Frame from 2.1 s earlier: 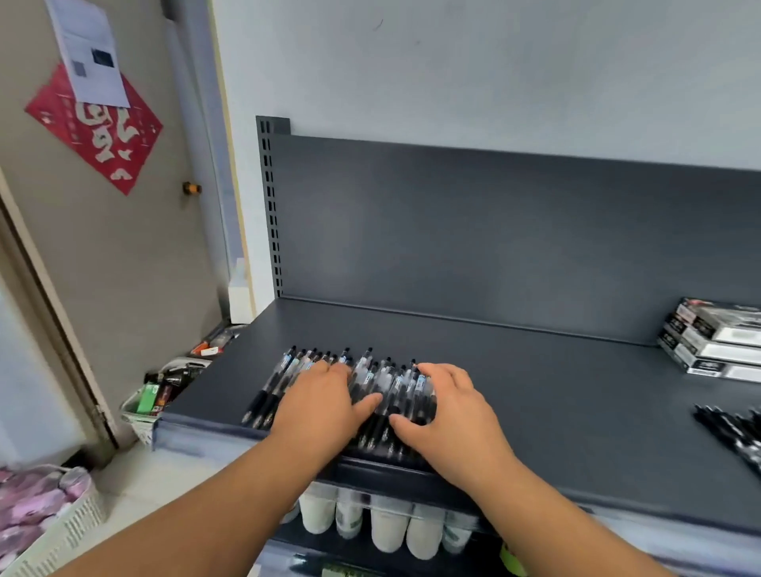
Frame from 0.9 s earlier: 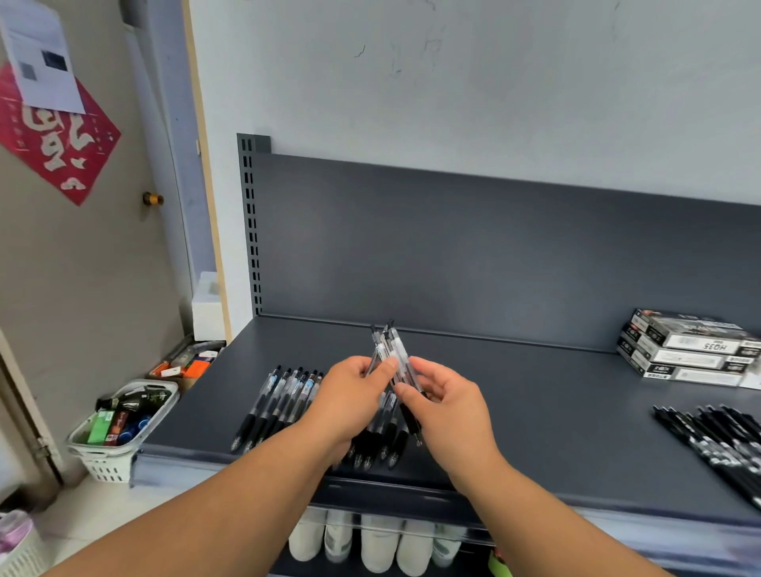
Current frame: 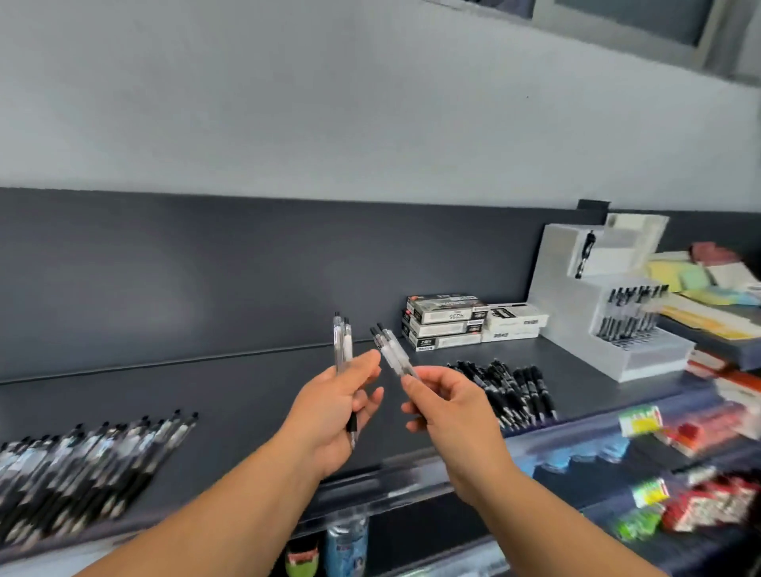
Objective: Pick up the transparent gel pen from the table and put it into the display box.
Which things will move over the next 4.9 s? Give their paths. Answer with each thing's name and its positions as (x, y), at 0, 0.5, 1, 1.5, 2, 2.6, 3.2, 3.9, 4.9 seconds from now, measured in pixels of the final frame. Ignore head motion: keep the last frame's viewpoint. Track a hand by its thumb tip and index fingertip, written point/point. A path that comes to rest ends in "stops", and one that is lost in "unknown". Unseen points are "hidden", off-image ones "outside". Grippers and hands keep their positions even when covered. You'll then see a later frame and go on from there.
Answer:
transparent gel pen: (401, 360) (696, 395) (736, 345) (672, 303) (647, 318) hidden hidden hidden hidden
transparent gel pen: (390, 359) (686, 410) (700, 342) (661, 307) (655, 299) (673, 297) (668, 301) (659, 320) hidden
transparent gel pen: (350, 375) (641, 363) (671, 301) (640, 279) (637, 271) (656, 269) (663, 275) (642, 271) (655, 278)
transparent gel pen: (341, 369) (630, 353) (663, 296) (633, 276) (631, 266) (651, 264) (658, 271) (637, 267) (650, 274)
left hand: (378, 354)/(381, 361) (680, 373)/(674, 366) (711, 316)/(689, 304) (667, 290)/(656, 280) (656, 281)/(649, 273) (683, 279)/(664, 271) (667, 273)/(666, 278) (645, 267)/(645, 272) (660, 275)/(660, 283)
right hand: (404, 380)/(403, 375) (691, 397)/(688, 400) (735, 322)/(726, 331) (673, 292)/(672, 291) (641, 311)/(646, 310) (673, 303)/(670, 298) (660, 295)/(667, 297) (665, 317)/(659, 307) (673, 256)/(656, 267)

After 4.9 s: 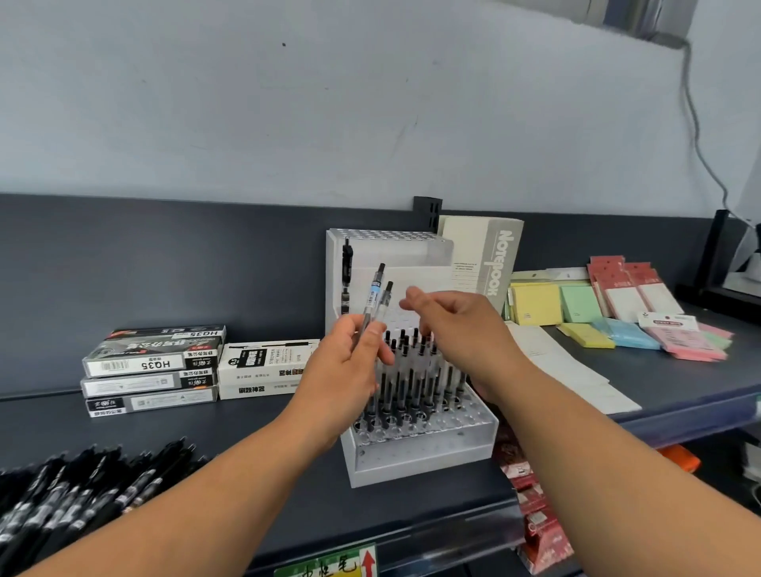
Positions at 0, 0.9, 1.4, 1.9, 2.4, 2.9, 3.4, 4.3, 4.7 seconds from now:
transparent gel pen: (377, 324) (506, 339) (483, 355) (483, 367) (485, 349) (472, 367) (465, 371) hidden hidden
transparent gel pen: (367, 315) (474, 329) (462, 316) (473, 301) (461, 346) (459, 352) (452, 367) hidden hidden
left hand: (380, 318)/(390, 331) (482, 344)/(487, 297) (475, 322)/(469, 304) (480, 265)/(470, 259) (469, 314)/(466, 308) (468, 316)/(467, 311) (459, 342)/(458, 329) (345, 351)/(324, 315) outside
right hand: (409, 286)/(400, 302) (511, 298)/(509, 308) (482, 315)/(476, 313) (464, 334)/(468, 334) (475, 322)/(480, 308) (467, 349)/(463, 324) (460, 353)/(457, 339) (368, 342)/(361, 297) outside

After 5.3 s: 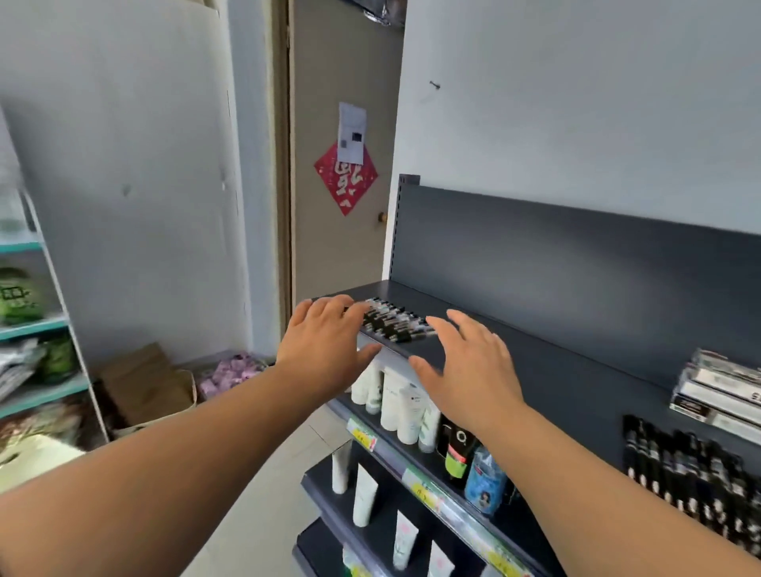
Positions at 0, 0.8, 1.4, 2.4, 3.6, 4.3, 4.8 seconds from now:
transparent gel pen: hidden hidden hidden (418, 286) outside hidden outside
transparent gel pen: hidden hidden hidden (418, 288) outside outside outside
transparent gel pen: hidden hidden hidden (397, 282) outside outside outside
transparent gel pen: hidden hidden hidden (393, 281) outside outside outside
left hand: (384, 336)/(371, 292) (381, 302)/(379, 285) (375, 303)/(375, 294) (400, 284)/(398, 282) outside outside outside
right hand: (414, 353)/(430, 311) (400, 317)/(416, 301) (396, 317)/(423, 305) (416, 294)/(416, 288) outside unknown

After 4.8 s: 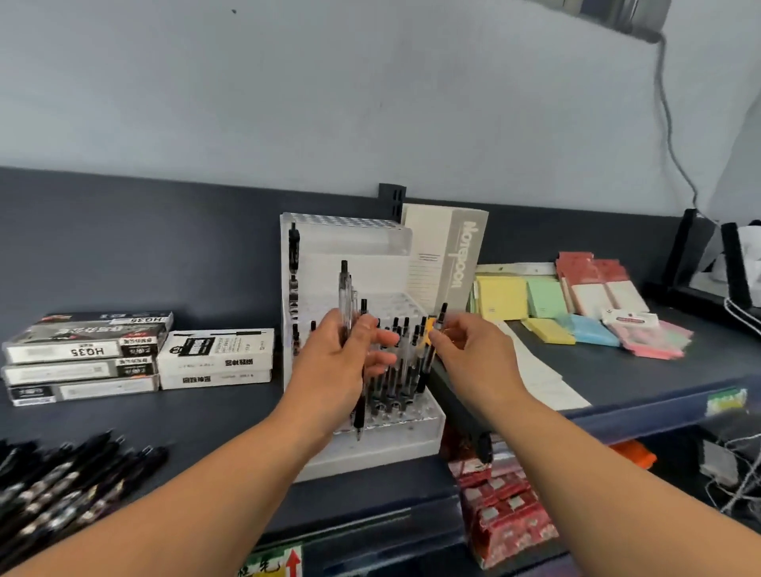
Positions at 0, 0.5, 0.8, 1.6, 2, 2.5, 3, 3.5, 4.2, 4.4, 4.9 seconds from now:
transparent gel pen: (361, 371) (370, 370) (384, 351) (320, 348) (294, 383) (294, 382) hidden hidden hidden hidden hidden
transparent gel pen: (350, 321) (356, 324) (365, 315) (254, 326) (224, 360) (236, 367) (302, 380) (357, 353) (342, 369) stops
transparent gel pen: (345, 315) (350, 317) (355, 306) (245, 320) (214, 340) (228, 354) (285, 327) (321, 353) (321, 369) (320, 367) (311, 372)
left hand: (369, 312)/(376, 322) (373, 314)/(382, 322) (380, 296)/(392, 305) (270, 303)/(292, 306) (235, 318)/(245, 343) (253, 334)/(256, 362) (295, 320)/(304, 335) (332, 342)/(313, 350) (336, 351)/(328, 349) (329, 353)/(324, 353) (340, 335)/(335, 340)
right hand: (432, 328)/(435, 330) (418, 351)/(432, 345) (405, 351)/(411, 339) (310, 348)/(311, 347) (291, 386)/(305, 380) (284, 387)/(304, 382) (328, 310)/(327, 321) (369, 296)/(371, 313) (341, 338)/(346, 344) (339, 347)/(341, 345) (331, 345)/(339, 350)

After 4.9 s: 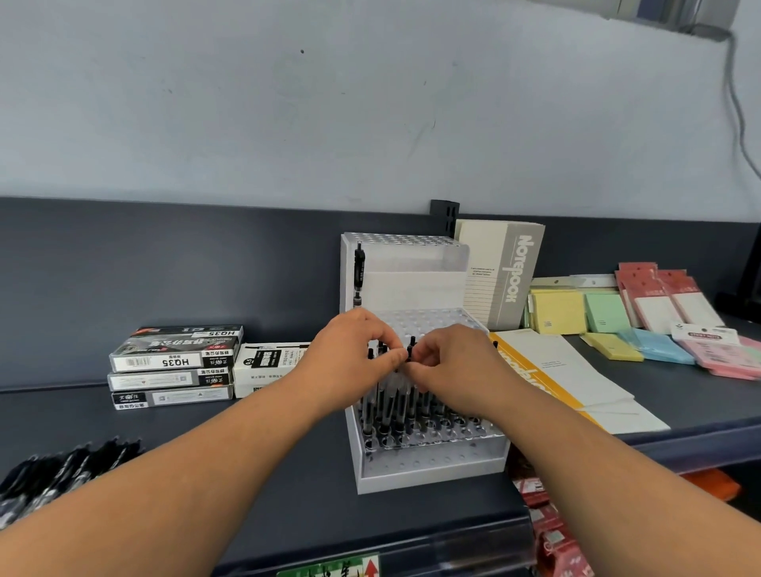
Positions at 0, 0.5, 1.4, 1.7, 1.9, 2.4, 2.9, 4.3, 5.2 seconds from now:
left hand: (409, 351)/(406, 357) (395, 357)/(394, 362) (168, 381)/(136, 324) outside unknown
right hand: (400, 360)/(406, 366) (397, 366)/(409, 377) (193, 382)/(209, 310) outside unknown

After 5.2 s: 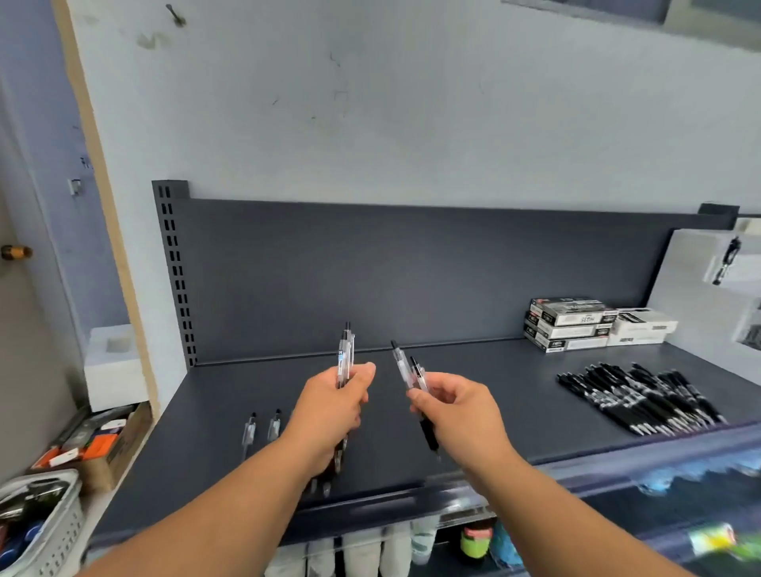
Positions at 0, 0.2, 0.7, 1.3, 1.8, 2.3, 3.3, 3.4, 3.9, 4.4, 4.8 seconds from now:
transparent gel pen: (426, 402) (522, 427) outside outside outside outside hidden hidden hidden hidden hidden
transparent gel pen: (410, 383) (497, 408) outside outside outside outside outside outside outside outside hidden
transparent gel pen: (348, 381) (451, 368) outside outside outside outside outside outside outside outside outside
transparent gel pen: (342, 383) (444, 380) outside outside outside outside outside outside outside outside outside
left hand: (371, 364)/(373, 375) (484, 356)/(479, 373) outside outside outside outside outside outside outside outside outside
right hand: (410, 392)/(405, 390) (491, 405)/(483, 401) outside outside outside outside outside outside outside outside outside

